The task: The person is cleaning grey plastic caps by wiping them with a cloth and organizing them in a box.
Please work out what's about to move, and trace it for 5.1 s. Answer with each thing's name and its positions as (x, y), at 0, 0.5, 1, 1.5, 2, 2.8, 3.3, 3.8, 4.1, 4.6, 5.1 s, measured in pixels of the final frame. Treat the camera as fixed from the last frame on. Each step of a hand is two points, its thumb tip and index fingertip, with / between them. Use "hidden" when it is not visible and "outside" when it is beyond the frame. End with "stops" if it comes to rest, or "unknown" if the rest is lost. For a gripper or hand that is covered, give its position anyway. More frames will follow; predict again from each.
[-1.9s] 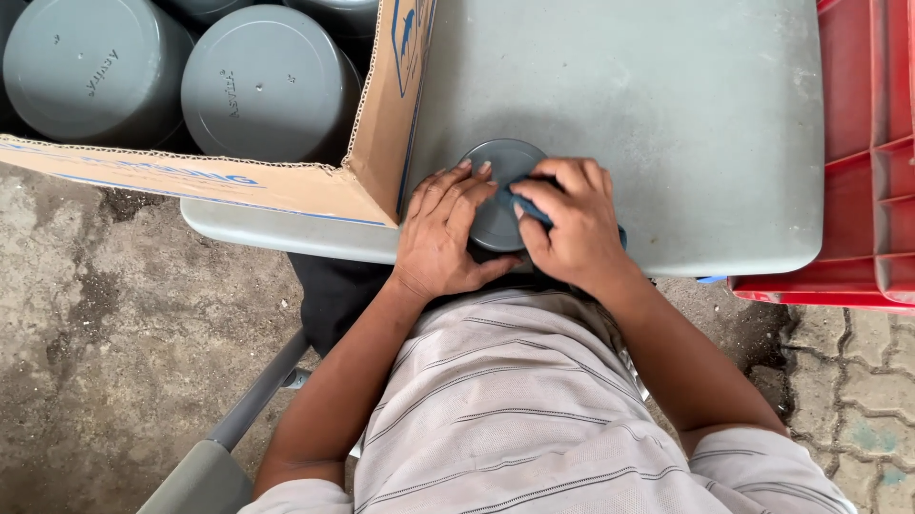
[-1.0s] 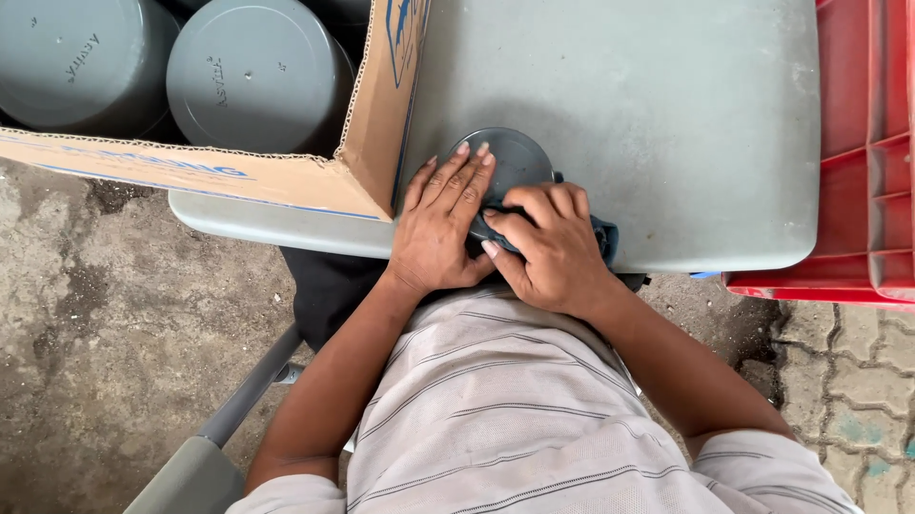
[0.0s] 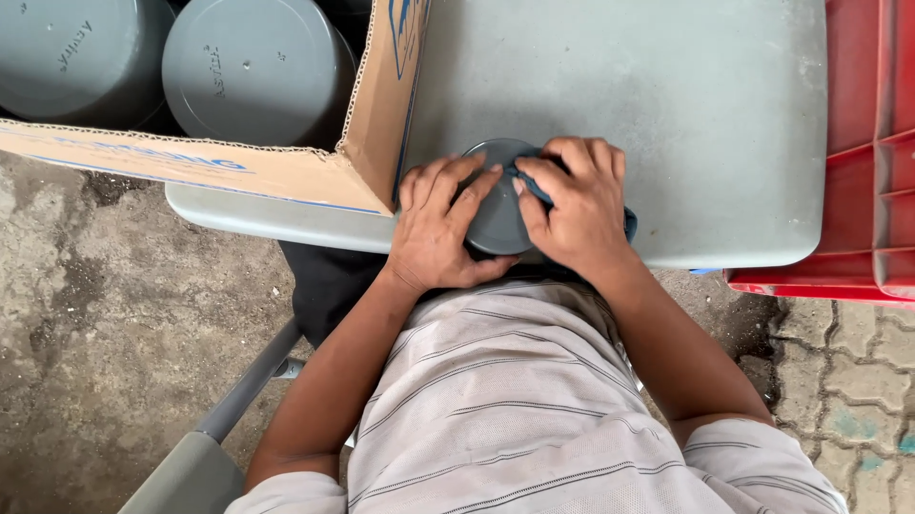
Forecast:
grey plastic cap: (502, 196) (507, 186) (499, 188) (499, 190) (499, 190) (493, 186) (501, 189) (497, 179) (497, 166) (489, 179) (489, 194)
dark blue cloth: (535, 186) (549, 183) (535, 192) (538, 211) (535, 211) (527, 184) (563, 237) (571, 243) (603, 230) (608, 231) (555, 256)
left hand: (514, 257)/(501, 171) (514, 248)/(499, 182) (506, 248)/(494, 185) (517, 252)/(495, 171) (511, 254)/(495, 181) (515, 247)/(498, 167) (510, 251)/(504, 178) (513, 253)/(506, 182) (500, 234)/(502, 155) (500, 241)/(502, 165) (508, 255)/(502, 183)
right hand: (521, 186)/(519, 169) (530, 170)/(529, 158) (509, 184)/(511, 174) (512, 208)/(508, 198) (511, 206)/(511, 200) (507, 186)/(513, 156) (527, 146)/(523, 118) (527, 150)/(511, 123) (494, 232)/(487, 200) (503, 206)/(499, 168) (515, 175)/(507, 143)

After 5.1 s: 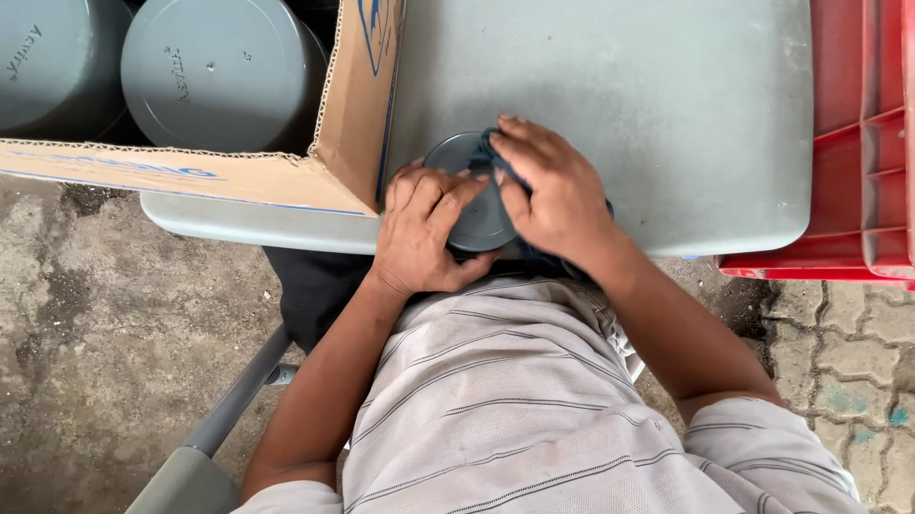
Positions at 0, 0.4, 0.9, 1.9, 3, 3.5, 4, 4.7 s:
grey plastic cap: (473, 191) (483, 185) (483, 177) (472, 177) (478, 173) (476, 176) (471, 172) (472, 169)
dark blue cloth: (543, 251) (553, 249) (587, 223) (587, 217) (518, 167) (511, 184) (507, 161) (586, 215)
left hand: (496, 253)/(486, 180) (504, 252)/(488, 172) (497, 239)/(486, 163) (491, 241)/(476, 172) (498, 242)/(483, 167) (497, 235)/(476, 162) (493, 245)/(481, 179) (488, 227)/(457, 141)
right hand: (500, 171)/(490, 138) (503, 160)/(494, 129) (485, 224)/(476, 195) (483, 194)/(477, 173) (502, 162)/(492, 137) (494, 179)/(489, 152) (494, 157)/(485, 135) (474, 196)/(471, 166)

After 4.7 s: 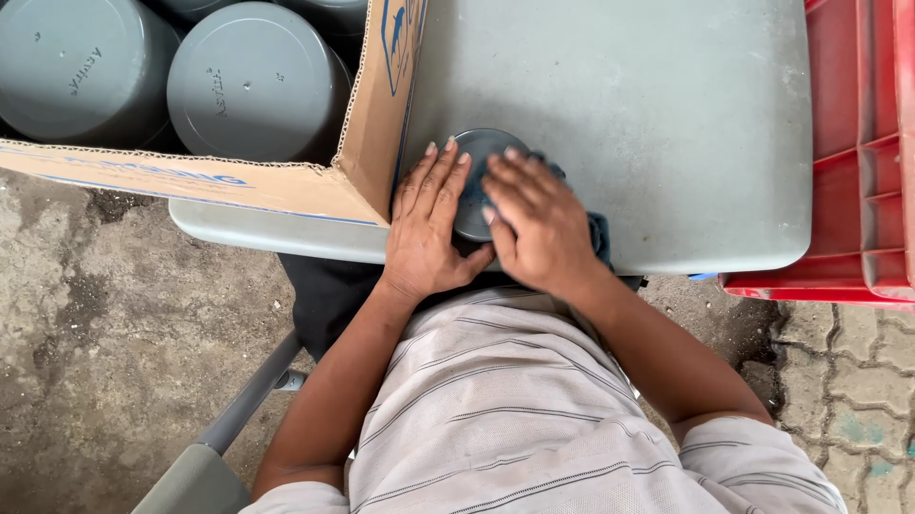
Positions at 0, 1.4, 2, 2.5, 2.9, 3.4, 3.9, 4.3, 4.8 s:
grey plastic cap: (482, 183) (512, 198) (501, 201) (481, 214) (474, 206) (474, 204) (478, 203) (481, 192) (475, 194)
dark blue cloth: (589, 228) (556, 238) (547, 233) (528, 240) (520, 235) (506, 242) (509, 244) (522, 241) (517, 242)
left hand: (496, 239)/(469, 157) (511, 244)/(484, 173) (509, 252)/(484, 182) (486, 238)/(459, 172) (464, 224)/(441, 159) (499, 229)/(485, 160) (486, 215)/(474, 160) (464, 197)/(444, 151) (450, 197)/(434, 146)
right hand: (483, 208)/(481, 180) (581, 159)/(565, 138) (573, 193)/(556, 164) (555, 205)/(537, 175) (540, 203)/(520, 163) (518, 204)/(507, 164) (533, 198)/(517, 161) (553, 194)/(538, 160) (544, 204)/(529, 163)

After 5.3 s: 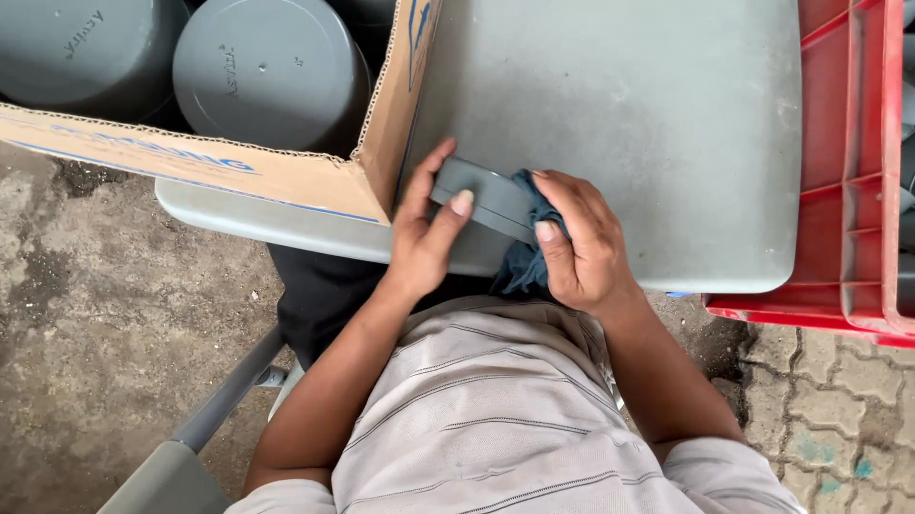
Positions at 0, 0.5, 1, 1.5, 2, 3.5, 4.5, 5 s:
grey plastic cap: (488, 197) (489, 193) (489, 192) (497, 200) (497, 202) (509, 192) (504, 233) (507, 237)
dark blue cloth: (526, 251) (524, 251) (522, 249) (523, 252) (518, 250) (542, 246) (563, 265) (566, 262)
left hand: (463, 198)/(450, 141) (471, 191)/(439, 124) (478, 186)/(453, 128) (498, 213)/(480, 152) (506, 217)/(496, 149) (487, 170)/(483, 132) (481, 181)/(472, 181) (491, 183)/(478, 177)
right hand: (547, 221)/(538, 175) (555, 213)/(546, 166) (552, 216)/(545, 170) (551, 219)/(546, 172) (539, 214)/(532, 164) (543, 193)/(551, 168) (524, 204)/(509, 191) (507, 197)/(512, 165)

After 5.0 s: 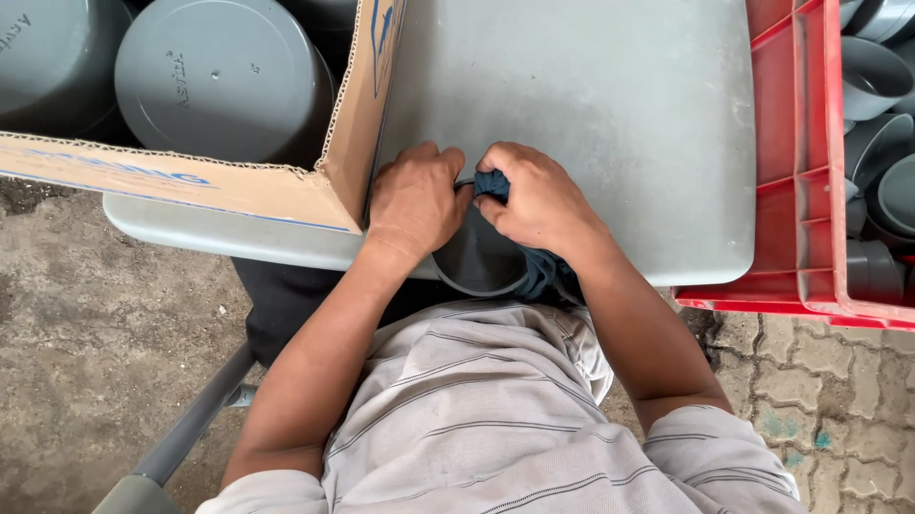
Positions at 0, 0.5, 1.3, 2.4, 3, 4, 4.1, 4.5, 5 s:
grey plastic cap: (483, 243) (487, 244) (481, 191) (543, 82) (548, 63) (547, 76) stops
dark blue cloth: (542, 266) (546, 269) (546, 229) (611, 141) (611, 120) (604, 144) stops
left hand: (465, 189)/(451, 182) (453, 200)/(450, 190) (454, 139)/(463, 122) (538, 41)/(551, 15) (543, 16)/outside (552, 21)/outside (554, 22)/outside (558, 23)/(559, 3) (555, 16)/outside
right hand: (481, 202)/(485, 169) (486, 202)/(497, 186) (478, 151)/(494, 139) (556, 57)/(570, 51) (566, 37)/(580, 24) (562, 48)/(582, 36) stops

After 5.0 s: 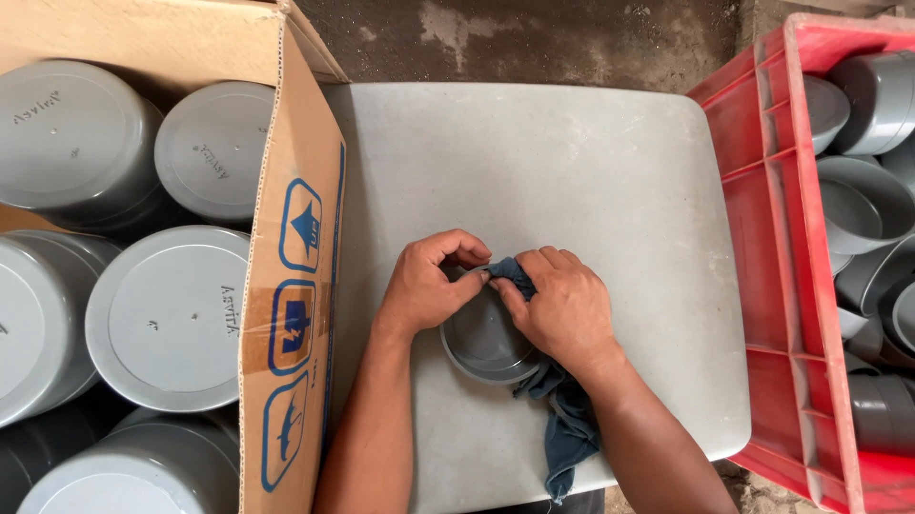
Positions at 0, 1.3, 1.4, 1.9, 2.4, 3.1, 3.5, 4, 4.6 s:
grey plastic cap: (488, 327) (498, 333) (497, 333) (506, 325) (505, 320) (512, 339) (499, 333) (509, 317) (505, 339)
dark blue cloth: (562, 403) (576, 403) (575, 402) (573, 402) (560, 389) (573, 390) (558, 390) (575, 408) (581, 426)
left hand: (485, 275)/(490, 255) (484, 289)/(510, 251) (486, 288)/(511, 252) (479, 279)/(516, 264) (468, 281)/(485, 268) (493, 290)/(509, 264) (479, 283)/(500, 263) (493, 269)/(514, 247) (500, 292)/(516, 257)
right hand: (502, 286)/(521, 268) (506, 294)/(509, 265) (507, 293)/(510, 264) (533, 290)/(553, 285) (526, 282)/(554, 283) (522, 293)/(540, 284) (519, 292)/(537, 284) (538, 290)/(557, 283) (537, 305)/(548, 300)

